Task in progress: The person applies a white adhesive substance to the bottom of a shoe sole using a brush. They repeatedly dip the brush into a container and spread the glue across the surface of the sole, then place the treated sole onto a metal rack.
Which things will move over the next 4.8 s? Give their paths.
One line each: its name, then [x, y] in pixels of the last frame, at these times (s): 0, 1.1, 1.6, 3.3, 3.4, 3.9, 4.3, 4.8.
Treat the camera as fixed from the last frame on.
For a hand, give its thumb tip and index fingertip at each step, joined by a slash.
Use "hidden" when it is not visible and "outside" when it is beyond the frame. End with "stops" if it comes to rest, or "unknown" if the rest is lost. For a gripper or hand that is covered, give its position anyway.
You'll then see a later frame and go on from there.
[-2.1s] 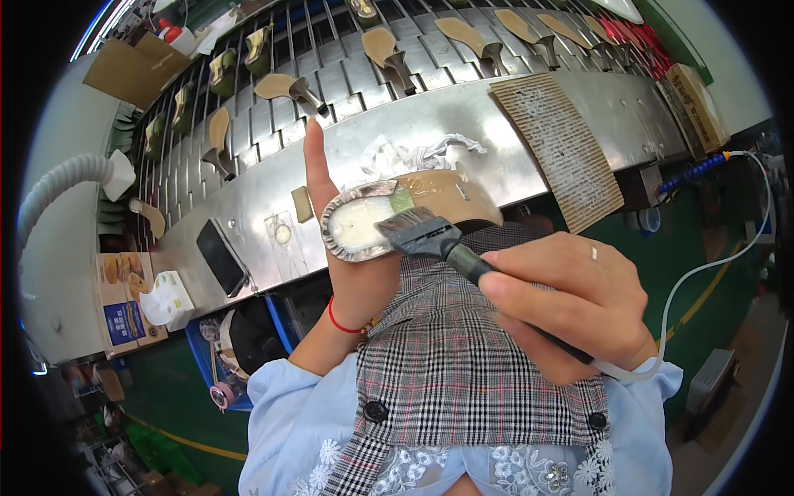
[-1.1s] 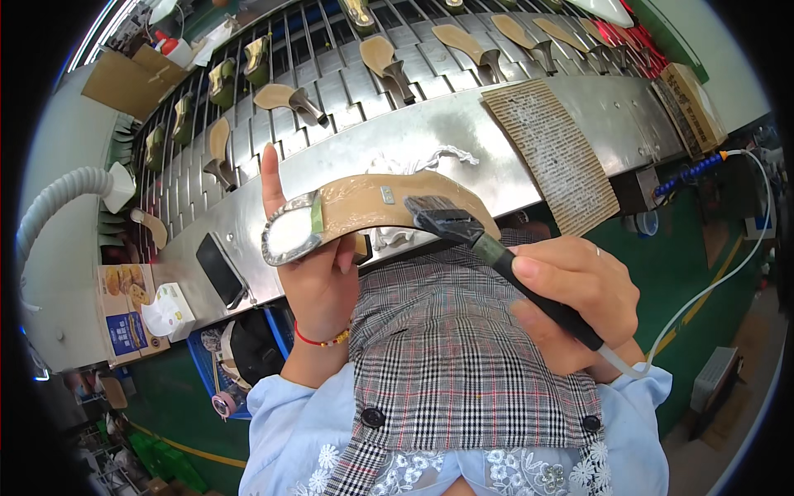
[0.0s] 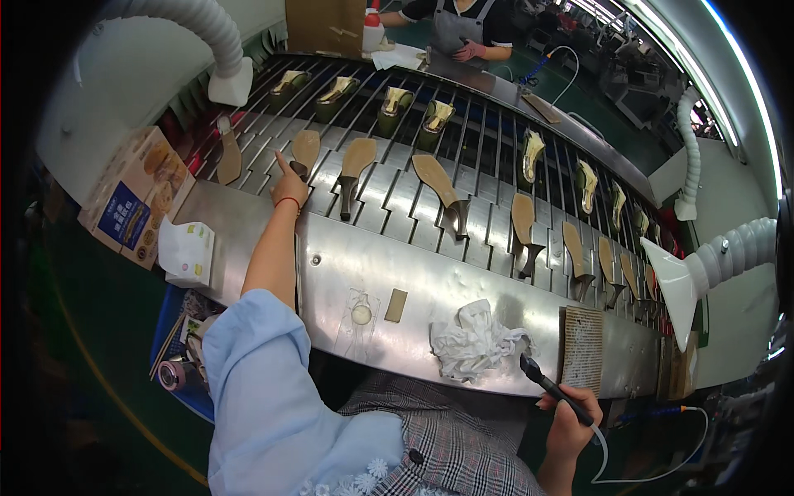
black glue brush with feed tube: [552, 388] [524, 360] [540, 373] [513, 449] [492, 477] [524, 454] [522, 485] [565, 465]
tan high-heeled sole with silver heel rim: [230, 154] [235, 158] [256, 158] [541, 404] [544, 406] [548, 419] [565, 432] [559, 437]
left hand: [301, 183]/[273, 152] [254, 179]/[228, 169] [246, 148]/[249, 141] [482, 316]/[528, 318] [487, 317]/[530, 321] [490, 324]/[535, 339] [488, 330]/[540, 356] [463, 334]/[525, 369]
right hand: [562, 403]/[564, 387] [535, 376]/[535, 361] [562, 386]/[553, 377] [503, 492]/[519, 480] [502, 491]/[516, 483] [535, 472]/[542, 460] [544, 490]/[549, 483] [586, 482]/[579, 472]

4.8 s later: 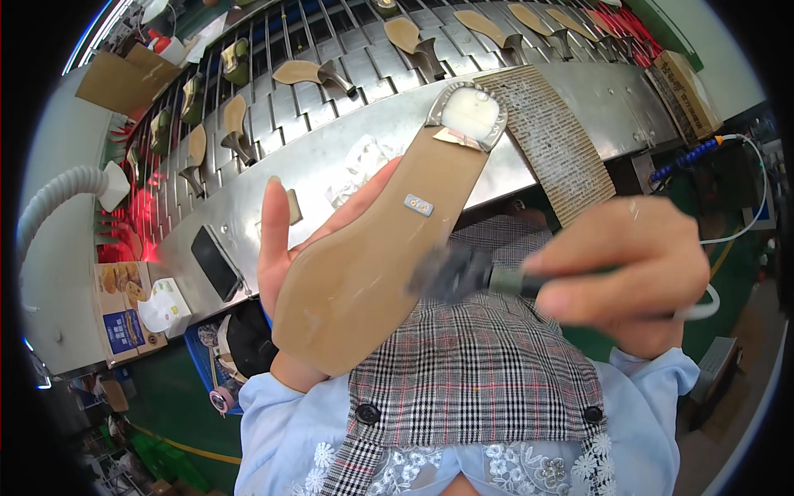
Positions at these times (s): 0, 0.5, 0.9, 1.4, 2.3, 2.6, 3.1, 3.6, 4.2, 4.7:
black glue brush with feed tube: [509, 280] [542, 214] [496, 227] [470, 244] [491, 246] [490, 266] [509, 255] [526, 204] [550, 170] [565, 136]
tan high-heeled sole with silver heel rim: [387, 238] [400, 250] [364, 215] [374, 136] [434, 191] [435, 189] [413, 165] [367, 144] [171, 178] [160, 185]
left hand: [265, 187]/[397, 166] [258, 218]/[381, 189] [322, 259]/[392, 209] [428, 245]/[419, 189] [433, 264]/[420, 218] [410, 272]/[402, 209] [367, 258]/[369, 189] [324, 232]/[333, 181] [190, 164]/[183, 164] [244, 168]/[234, 156]
right hand: [574, 304]/[554, 286] [613, 279]/[608, 239] [569, 249]/[558, 207] [507, 286]/[508, 237] [540, 285]/[522, 251] [543, 274]/[531, 246] [552, 272]/[554, 232] [552, 221]/[553, 181] [540, 181]/[536, 161] [567, 147]/[555, 129]

